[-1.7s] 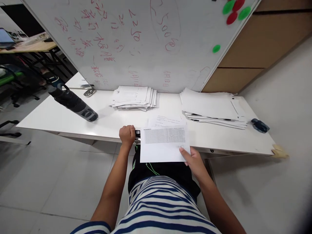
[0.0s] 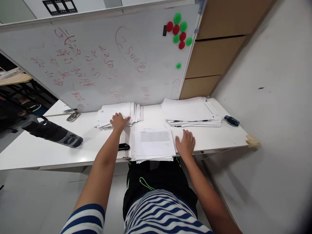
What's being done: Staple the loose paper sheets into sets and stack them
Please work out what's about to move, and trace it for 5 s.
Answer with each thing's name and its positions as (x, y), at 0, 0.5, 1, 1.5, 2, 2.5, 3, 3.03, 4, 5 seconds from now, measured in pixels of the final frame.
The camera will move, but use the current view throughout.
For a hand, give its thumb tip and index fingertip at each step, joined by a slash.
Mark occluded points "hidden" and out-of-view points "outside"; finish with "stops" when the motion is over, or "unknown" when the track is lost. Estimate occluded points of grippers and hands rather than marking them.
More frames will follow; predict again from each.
paper set with text and barcode: (122, 112) (120, 108) (117, 108) (120, 108) (124, 110) (126, 111) (128, 106) (128, 106) (154, 146) (155, 140)
left hand: (130, 116)/(123, 114) (122, 112)/(121, 118) (119, 115)/(119, 119) (121, 115)/(117, 119) (126, 113)/(124, 118) (129, 114)/(125, 118) (124, 115)/(124, 115) (123, 117)/(123, 117) (135, 149)/(135, 147) (146, 147)/(145, 143)
right hand: (179, 136)/(184, 129) (179, 137)/(183, 130) (179, 137)/(183, 131) (179, 137)/(182, 131) (179, 136)/(182, 131) (179, 136)/(182, 131) (179, 136)/(181, 131) (179, 135)/(181, 131) (169, 152)/(168, 145) (163, 146)/(164, 143)

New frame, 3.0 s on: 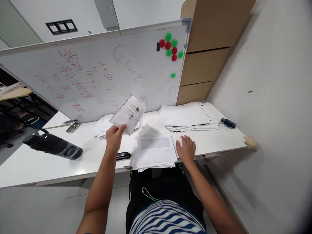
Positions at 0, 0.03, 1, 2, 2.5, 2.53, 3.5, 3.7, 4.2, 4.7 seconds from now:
paper set with text and barcode: (128, 114) (128, 115) (155, 152) (156, 146) (155, 155) (154, 155) (144, 169) (142, 169) (142, 170) (145, 168)
left hand: (124, 123)/(124, 124) (123, 125)/(123, 125) (136, 157)/(136, 154) (147, 154)/(146, 150) (136, 156)/(134, 151) (132, 156)/(130, 151) (114, 156)/(120, 157) (117, 155)/(120, 157) (121, 140)/(121, 137) (130, 144)/(125, 141)
right hand: (179, 141)/(181, 136) (178, 140)/(181, 136) (170, 158)/(169, 151) (164, 152)/(165, 148) (166, 160)/(166, 156) (166, 161)/(166, 157) (153, 169)/(154, 162) stops

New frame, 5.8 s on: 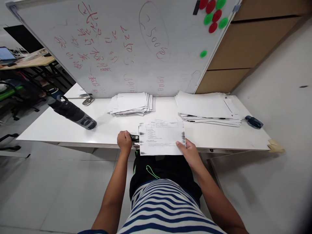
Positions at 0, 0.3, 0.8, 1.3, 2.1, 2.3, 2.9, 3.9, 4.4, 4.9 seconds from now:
black stapler: (133, 138) (134, 138) (132, 136) (123, 133) (120, 133) stops
paper set with text and barcode: (162, 138) (172, 128) (165, 137) (165, 137) (163, 137) (162, 137) (162, 137) (162, 137) (162, 137) hidden
paper set with blank top sheet: hidden hidden hidden hidden hidden (131, 101) (131, 99) (131, 98) (128, 91) (168, 131)
left hand: (126, 132)/(130, 135) (126, 131)/(130, 136) (128, 129)/(127, 136) (124, 123)/(124, 125) (156, 133)/(155, 120) (143, 109)/(135, 103) (130, 105)/(130, 105) (136, 103)/(131, 103) (130, 98)/(128, 100) (152, 137)/(158, 131)
right hand: (179, 140)/(177, 137) (186, 133)/(185, 131) (182, 138)/(186, 130) (185, 134)/(184, 133) (188, 133)/(186, 129) (188, 132)/(186, 128) (187, 132)/(186, 128) (186, 132)/(186, 129) (186, 132)/(186, 128) (182, 144)/(177, 135)

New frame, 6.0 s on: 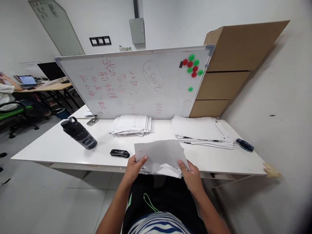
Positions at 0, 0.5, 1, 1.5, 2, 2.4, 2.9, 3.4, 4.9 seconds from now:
black stapler: (120, 153) (120, 153) (120, 153) (120, 153) (120, 153) (120, 153) (120, 153) (122, 153) (124, 159)
paper set with blank top sheet: (160, 155) (161, 152) (161, 149) (160, 151) (165, 152) (162, 158) (164, 159) (160, 162) (145, 164)
left hand: (146, 157)/(146, 154) (144, 151)/(148, 153) (150, 152)/(149, 150) (148, 154)/(147, 149) (154, 157)/(154, 154) (152, 155)/(152, 152) (152, 160)/(152, 157) (124, 155)/(123, 149) (137, 144)/(134, 143)
right hand: (178, 161)/(176, 158) (175, 158)/(183, 146) (178, 156)/(184, 145) (173, 158)/(178, 150) (176, 161)/(186, 152) (175, 163)/(184, 151) (177, 161)/(175, 161) (173, 164)/(172, 162) (155, 164)/(154, 159)

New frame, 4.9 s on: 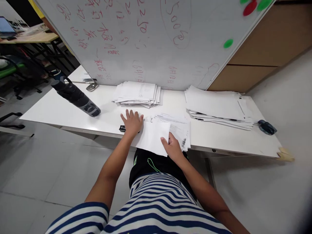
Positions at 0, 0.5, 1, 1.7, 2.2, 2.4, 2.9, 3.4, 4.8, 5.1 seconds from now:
paper set with blank top sheet: (153, 137) (152, 137) (176, 133) (164, 133) (167, 134) (166, 133) (168, 132) (172, 131) (176, 128) (176, 128)
left hand: (143, 116)/(139, 115) (131, 118)/(136, 122) (128, 118)/(130, 125) (127, 119)/(128, 125) (166, 154)/(168, 137) (172, 152)/(178, 139) (177, 145)/(184, 134) (182, 147)/(181, 136) (147, 94)/(145, 92) (149, 96)/(144, 93)
right hand: (162, 138)/(161, 133) (164, 140)/(161, 137) (189, 140)/(186, 137) (179, 136)/(181, 133) (178, 132)/(187, 121) (173, 118)/(175, 111) (171, 117)/(171, 118) (186, 118)/(182, 114) (200, 117)/(194, 117) (200, 117)/(194, 117)

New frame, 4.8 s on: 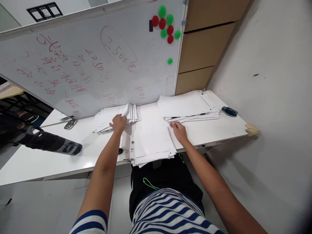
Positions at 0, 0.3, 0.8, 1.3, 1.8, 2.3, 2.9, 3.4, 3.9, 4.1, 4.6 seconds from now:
paper set with small printed form: (118, 113) (119, 113) (120, 108) (146, 137) (143, 147) (146, 140) (149, 143) (144, 151) (140, 159) (138, 161) (132, 163)
left hand: (124, 116)/(122, 115) (126, 117)/(121, 116) (119, 114)/(121, 119) (123, 144)/(129, 134) (109, 162)/(123, 148) (136, 150)/(137, 145) (139, 152)/(138, 154) (119, 153)/(117, 149) (118, 154)/(114, 150) stops
right hand: (173, 123)/(170, 124) (173, 123)/(170, 124) (173, 123)/(170, 124) (179, 139)/(164, 130) (159, 145)/(157, 140) (159, 144)/(157, 140) (160, 147)/(158, 145) (157, 152)/(157, 155) (151, 157)/(151, 157) (149, 159)/(149, 159) (141, 160)/(141, 154)

